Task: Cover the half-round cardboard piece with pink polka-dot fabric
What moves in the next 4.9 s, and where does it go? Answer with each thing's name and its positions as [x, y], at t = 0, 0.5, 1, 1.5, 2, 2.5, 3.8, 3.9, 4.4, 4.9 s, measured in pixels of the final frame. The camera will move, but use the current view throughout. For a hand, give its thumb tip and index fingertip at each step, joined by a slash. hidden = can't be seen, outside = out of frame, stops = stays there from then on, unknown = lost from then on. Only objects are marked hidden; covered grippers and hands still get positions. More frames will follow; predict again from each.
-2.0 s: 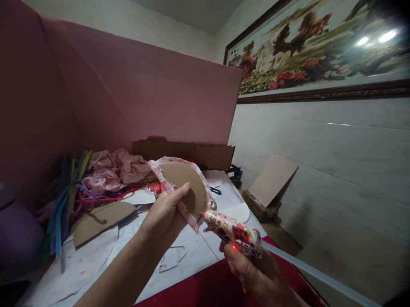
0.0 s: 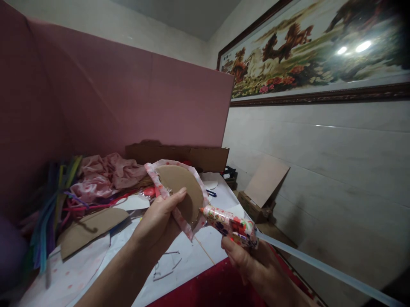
half-round cardboard with pink polka-dot fabric: [179, 191] [179, 189] [179, 191] [179, 190] [183, 194] [183, 194] [185, 195] stops
floral hot glue gun: [232, 226] [232, 235] [232, 233] [231, 235] [235, 222] [236, 222] [239, 215] [238, 214] [242, 221] [242, 221]
left hand: [189, 191]/[190, 179] [187, 190]/[189, 180] [190, 190]/[191, 179] [188, 191]/[192, 184] [195, 193]/[199, 186] [194, 194]/[199, 186] [194, 193]/[199, 187] [194, 192]/[200, 187] [194, 193]/[201, 188] [195, 195]/[203, 191]
right hand: [226, 237]/[220, 249] [228, 256]/[221, 242] [228, 249]/[221, 249] [226, 265]/[221, 249] [229, 236]/[225, 248] [231, 235]/[231, 251] [233, 227]/[223, 226] [233, 226]/[221, 224] [237, 234]/[229, 231] unknown

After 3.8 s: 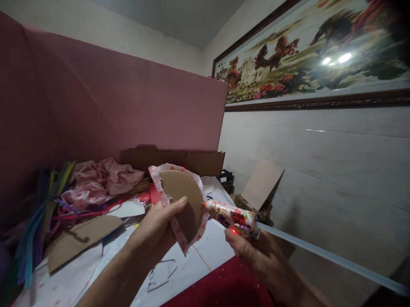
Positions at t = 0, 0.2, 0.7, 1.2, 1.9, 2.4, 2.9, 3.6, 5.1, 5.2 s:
half-round cardboard with pink polka-dot fabric: [180, 200] [180, 200] [181, 201] [182, 203] [181, 202] [185, 204] [186, 206] stops
floral hot glue gun: [233, 219] [233, 218] [237, 226] [236, 226] [236, 225] [239, 220] [239, 217] [240, 222] [243, 214] [243, 212]
left hand: [189, 199]/[194, 192] [190, 198]/[195, 192] [190, 199]/[197, 194] [191, 200]/[198, 197] [191, 199]/[198, 192] [193, 202]/[199, 196] [194, 202]/[202, 197] stops
right hand: [228, 231]/[218, 231] [227, 231]/[217, 229] [232, 239]/[224, 237] unknown

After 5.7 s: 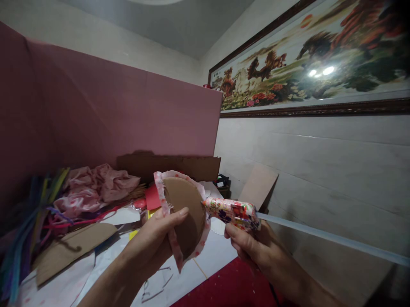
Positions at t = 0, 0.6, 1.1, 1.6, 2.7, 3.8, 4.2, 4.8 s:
floral hot glue gun: [234, 214] [235, 224] [235, 213] [235, 213] [234, 225] [237, 213] [236, 204] [234, 203]
right hand: [230, 226]/[234, 245] [229, 236]/[225, 244] [231, 228]/[230, 241] [229, 225]/[231, 242] [232, 239]/[224, 239] [231, 224]/[230, 241] [231, 217]/[245, 239] [229, 217]/[229, 235]

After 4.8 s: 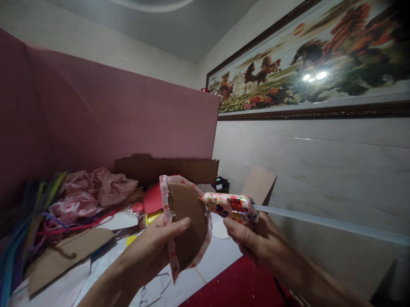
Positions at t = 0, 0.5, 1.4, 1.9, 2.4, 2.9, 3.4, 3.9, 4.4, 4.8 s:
floral hot glue gun: [231, 207] [232, 215] [232, 215] [230, 206] [230, 209] [232, 216] [230, 206] [231, 216] stops
left hand: [191, 220]/[202, 215] [190, 217]/[201, 208] [188, 218]/[199, 211] [191, 223]/[200, 223] [191, 221]/[200, 220] [190, 218]/[199, 210] [193, 224]/[203, 225] [190, 220]/[200, 215] [190, 222]/[200, 217] [191, 222]/[200, 219]
right hand: [226, 221]/[227, 239] [229, 227]/[220, 239] [227, 227]/[222, 243] [223, 221]/[225, 231] [224, 223]/[215, 225] [226, 229]/[215, 231] [222, 223]/[216, 228] [225, 228]/[216, 231] [226, 227]/[217, 233] [226, 225]/[222, 238]

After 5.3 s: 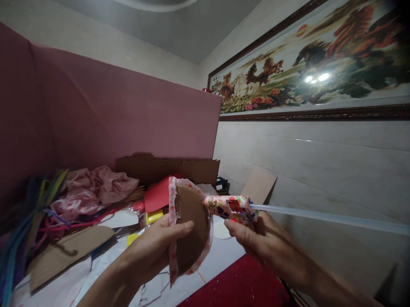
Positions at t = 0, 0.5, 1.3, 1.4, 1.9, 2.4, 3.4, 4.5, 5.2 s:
floral hot glue gun: [231, 208] [231, 204] [232, 206] [230, 204] [228, 204] [228, 204] [232, 208] [229, 211] [231, 222]
left hand: [194, 224]/[200, 228] [197, 229]/[207, 227] [195, 227]/[201, 229] [196, 227]/[202, 229] [196, 229]/[202, 230] [195, 228]/[200, 231] [193, 227]/[200, 223] [192, 225]/[198, 227] [191, 222]/[197, 220]
right hand: [226, 219]/[230, 233] [226, 217]/[237, 232] [226, 219]/[236, 236] [225, 217]/[237, 235] [224, 217]/[240, 234] [224, 219]/[231, 233] [225, 220]/[239, 239] [224, 222]/[224, 232] [228, 235]/[220, 238]

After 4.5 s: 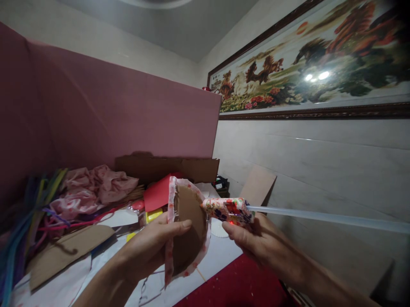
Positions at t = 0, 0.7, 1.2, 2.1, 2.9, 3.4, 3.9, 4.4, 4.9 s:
half-round cardboard with pink polka-dot fabric: [188, 227] [186, 225] [182, 220] [173, 210] [174, 208] [165, 201] [147, 198] stops
floral hot glue gun: [229, 211] [230, 221] [228, 232] [231, 223] [227, 236] [228, 242] stops
left hand: [192, 224]/[198, 226] [190, 221]/[197, 219] [188, 217]/[194, 214] [179, 208]/[184, 204] [180, 207]/[183, 203] [169, 196]/[175, 186] [154, 192]/[158, 182] [152, 191]/[158, 189] [155, 192]/[165, 189]
right hand: [223, 222]/[223, 231] [228, 234]/[220, 236] [224, 245]/[210, 231] [228, 231]/[232, 235] [234, 247]/[232, 230] [188, 231]/[181, 252] [155, 254]/[157, 230] [156, 244]/[156, 259] [160, 241]/[160, 255]

